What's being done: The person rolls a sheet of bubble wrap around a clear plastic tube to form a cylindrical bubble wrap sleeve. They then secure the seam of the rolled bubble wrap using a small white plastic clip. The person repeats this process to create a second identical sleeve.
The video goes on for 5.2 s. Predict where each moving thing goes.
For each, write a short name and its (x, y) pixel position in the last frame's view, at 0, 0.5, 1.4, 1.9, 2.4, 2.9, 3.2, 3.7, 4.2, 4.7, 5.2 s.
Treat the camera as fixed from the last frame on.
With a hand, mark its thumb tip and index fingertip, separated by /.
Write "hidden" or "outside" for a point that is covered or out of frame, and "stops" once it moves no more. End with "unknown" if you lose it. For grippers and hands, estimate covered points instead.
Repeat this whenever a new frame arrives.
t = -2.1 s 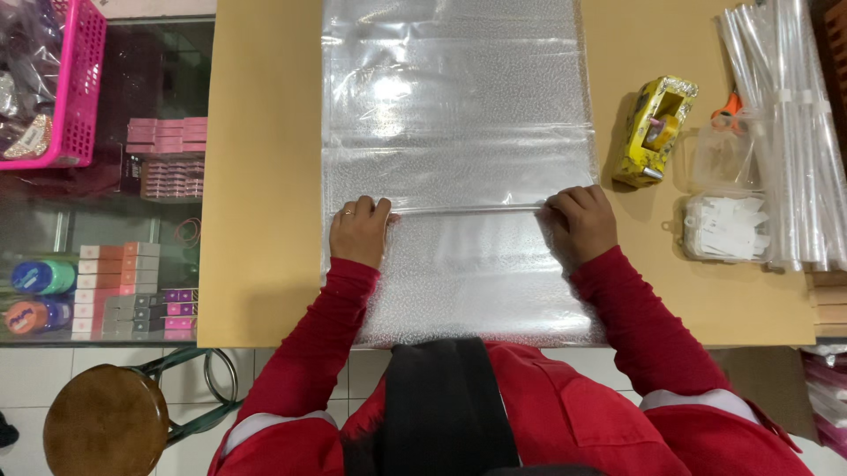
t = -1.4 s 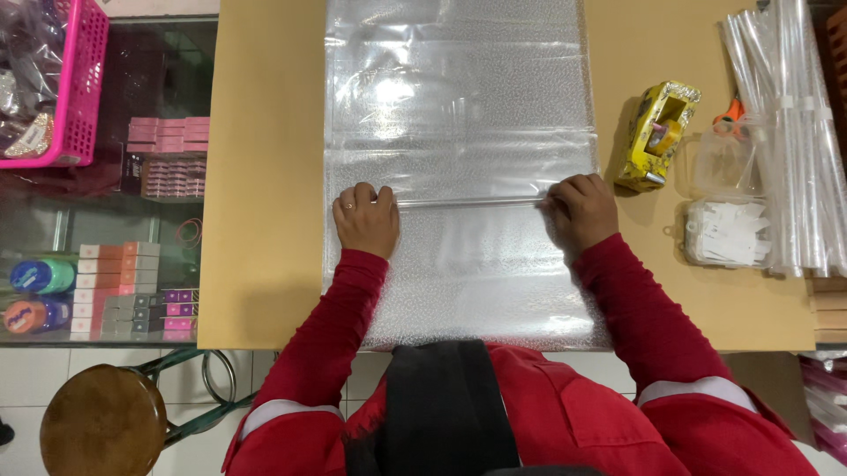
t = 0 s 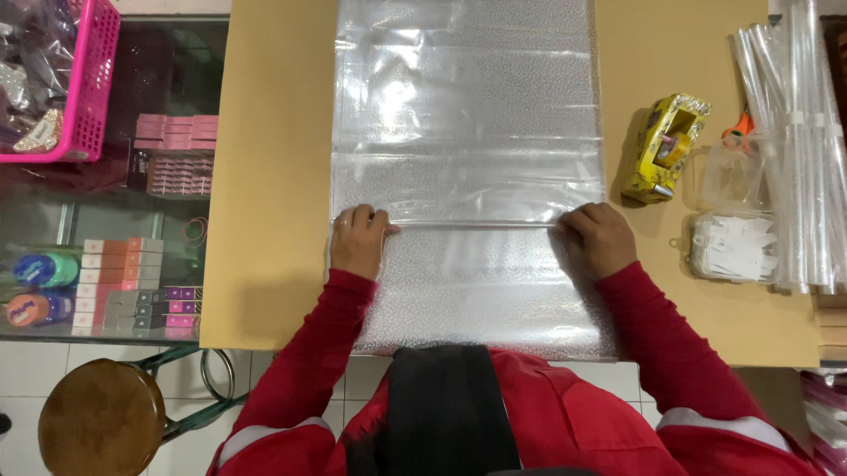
clear textured plastic wrap sheet: (470, 145) (470, 152) (471, 149) (473, 145) (471, 142) (471, 137) (473, 137) (470, 134) stops
left hand: (397, 227)/(380, 223) (395, 227)/(379, 230) (390, 212)/(384, 209) (395, 205)/(388, 199) (391, 186)/(393, 178) (402, 183)/(393, 176) (403, 174)/(392, 172) (402, 161)/(390, 158) (399, 149)/(393, 142) (399, 140)/(391, 133) (387, 128)/(381, 128)
right hand: (564, 226)/(563, 223) (569, 238)/(564, 223) (554, 212)/(561, 209) (563, 201)/(566, 196) (554, 197)/(559, 186) (563, 169)/(562, 165) (569, 174)/(562, 168) (561, 166)/(562, 155) (552, 148)/(565, 139) (549, 138)/(561, 117) (554, 133)/(561, 130)

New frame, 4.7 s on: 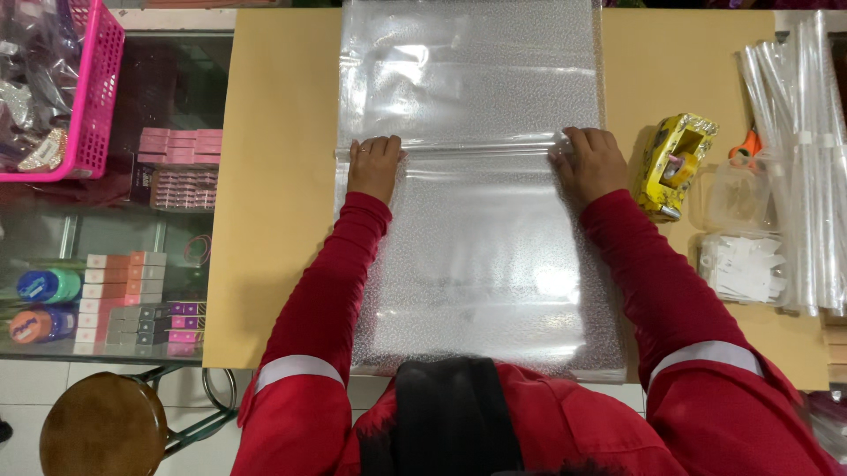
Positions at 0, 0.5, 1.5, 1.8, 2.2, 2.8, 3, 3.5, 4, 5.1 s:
clear textured plastic wrap sheet: (474, 143) (470, 145) (476, 228) (470, 229) (492, 257) (474, 185) (289, 141) (331, 161) (331, 158) (354, 166)
left hand: (402, 153)/(395, 147) (391, 142)/(385, 142) (456, 238)/(436, 235) (456, 244)/(439, 235) (469, 269)/(458, 285) (443, 223)/(457, 221) (272, 123)/(295, 128) (308, 142)/(331, 146) (312, 144)/(334, 147) (341, 147)/(364, 146)
right hand: (554, 154)/(566, 133) (558, 148)/(565, 145) (549, 230)/(582, 210) (596, 203)/(606, 163) (695, 187)/(656, 201) (739, 153)/(691, 121) (634, 195)/(583, 182) (591, 224)/(544, 217) (594, 221)/(553, 212) (463, 355)/(462, 326)

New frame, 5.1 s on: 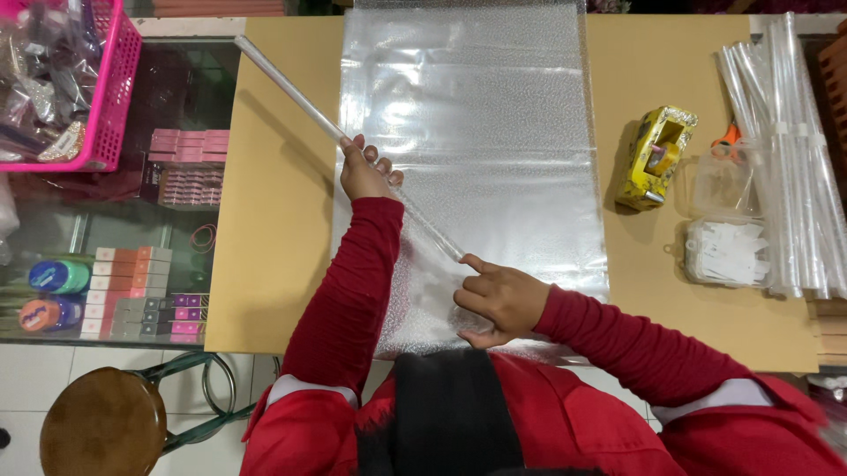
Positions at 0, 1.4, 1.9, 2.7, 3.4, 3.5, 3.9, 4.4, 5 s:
clear textured plastic wrap sheet: (355, 153) (404, 139) (486, 240) (491, 216) (500, 233) (491, 230) (491, 226) (491, 235) (505, 238)
small white paper label: hidden hidden hidden hidden hidden hidden hidden (716, 244) (672, 235)
left hand: (343, 139)/(364, 139) (408, 156)/(410, 160) (446, 262)/(445, 275) (462, 245)/(451, 234) (482, 253)/(477, 254) (478, 247)/(474, 248) (475, 247)/(467, 249) (477, 258)/(469, 261) (495, 258)/(485, 267)
right hand: (458, 332)/(457, 304) (514, 239)/(516, 224) (643, 179)/(652, 151) (639, 147)/(649, 134) (650, 159)/(654, 158) (673, 165)/(679, 159) (714, 276)/(724, 263) (716, 259)/(717, 256) (674, 229)/(678, 208)

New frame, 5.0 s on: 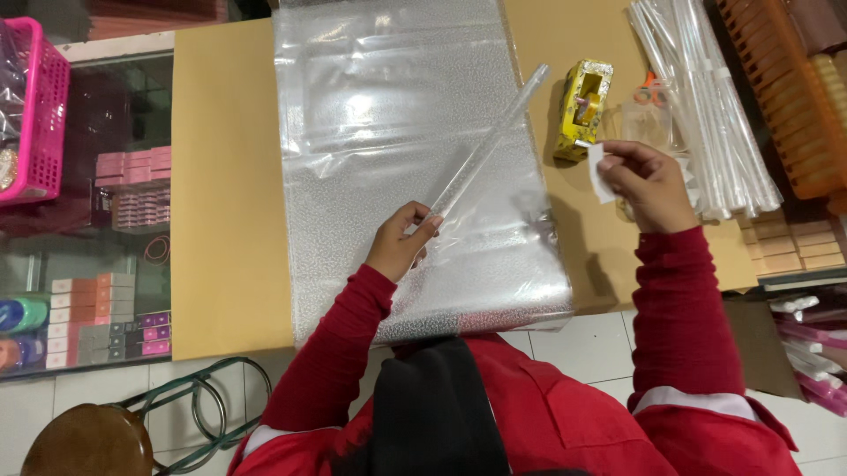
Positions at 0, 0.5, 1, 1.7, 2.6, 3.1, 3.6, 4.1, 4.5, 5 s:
clear textured plastic wrap sheet: (446, 198) (428, 176) (401, 189) (436, 184) (472, 171) (472, 170) (479, 163) (493, 179) (501, 183) (471, 163)
small white paper label: (601, 173) (479, 193) (427, 204) (437, 186) (474, 174) (472, 172) (469, 155) (489, 180) (499, 184) (471, 167)
left hand: (439, 218)/(432, 229) (421, 196)/(418, 198) (398, 206)/(392, 196) (429, 196)/(420, 183) (466, 185)/(453, 174) (460, 189)/(448, 180) (471, 185)/(459, 181) (478, 192)/(476, 197) (484, 200)/(494, 189) (455, 183)/(460, 163)
right hand: (601, 167)/(601, 147) (463, 196)/(473, 186) (430, 200)/(433, 197) (444, 189)/(449, 185) (485, 166)/(492, 167) (476, 172)/(494, 163) (481, 171)/(508, 150) (492, 179)/(491, 144) (499, 186)/(485, 151) (475, 177)/(480, 178)

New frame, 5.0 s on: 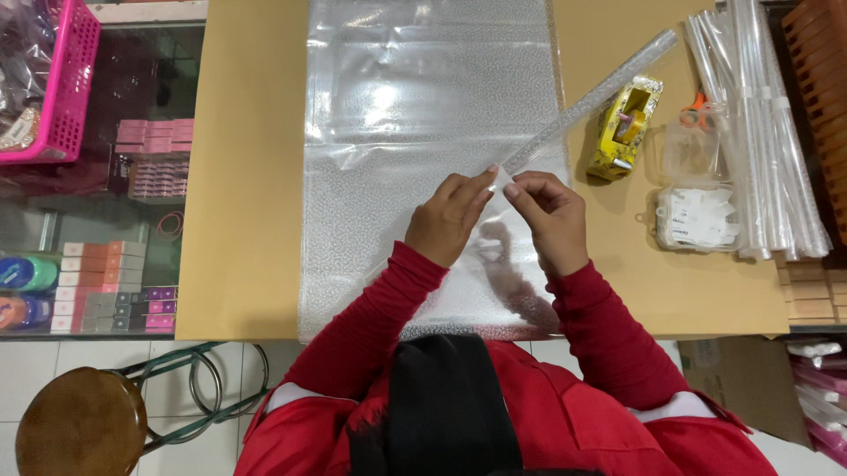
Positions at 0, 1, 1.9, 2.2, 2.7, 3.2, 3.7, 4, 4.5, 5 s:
clear textured plastic wrap sheet: (503, 175) (505, 185) (497, 182) (483, 181) (488, 185) (487, 186) (488, 187) (487, 190) (480, 182) (478, 185)
small white paper label: (503, 178) (503, 186) (494, 187) (481, 184) (485, 188) (484, 189) (485, 191) (484, 193) (479, 184) (477, 186)
small piece of clear tape: hidden hidden hidden hidden hidden (617, 173) (615, 178) (605, 179) (510, 201) (486, 193)
left hand: (485, 194)/(493, 174) (490, 198)/(499, 181) (490, 189)/(487, 185) (477, 189)/(475, 185) (483, 193)/(476, 188) (481, 195)/(475, 189) (483, 197)/(476, 191) (481, 200)/(476, 193) (473, 194)/(471, 186) (471, 194)/(469, 183)
right hand: (505, 189)/(510, 190) (509, 187)/(520, 186) (518, 182)/(519, 164) (654, 155)/(650, 156) (635, 151)/(626, 156) (625, 170)/(624, 176) (618, 172)/(615, 178) (606, 176)/(605, 183) (513, 194)/(512, 190) (485, 193)/(515, 157)

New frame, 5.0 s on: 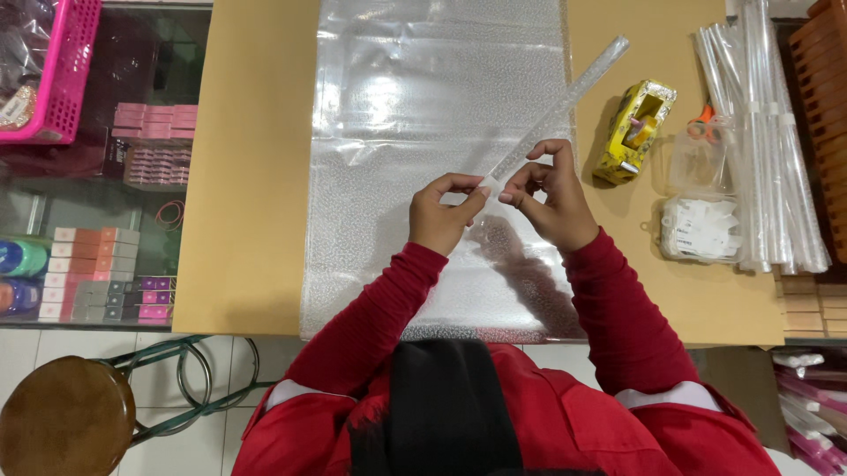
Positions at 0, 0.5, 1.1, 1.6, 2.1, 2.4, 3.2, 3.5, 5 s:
clear textured plastic wrap sheet: (492, 184) (495, 188) (498, 196) (497, 197) (529, 162) (775, 87) (768, 116) (755, 117) (755, 117)
small white paper label: (491, 185) (494, 191) (497, 198) (497, 195) (520, 191) (780, 77) (770, 108) (754, 108) (754, 108)
left hand: (484, 193)/(482, 181) (491, 190)/(483, 189) (491, 190)/(490, 193) (476, 194)/(498, 220) (518, 247)/(507, 222) (440, 229)/(432, 198) (442, 233)/(427, 196) (442, 232)/(426, 197) (434, 243)/(426, 202)
right hand: (499, 193)/(532, 158) (495, 198)/(535, 159) (502, 206)/(525, 168) (498, 181)/(492, 180) (504, 195)/(501, 190) (752, 158)/(775, 146) (763, 185)/(778, 174) (740, 183)/(770, 162) (504, 303)/(512, 289)

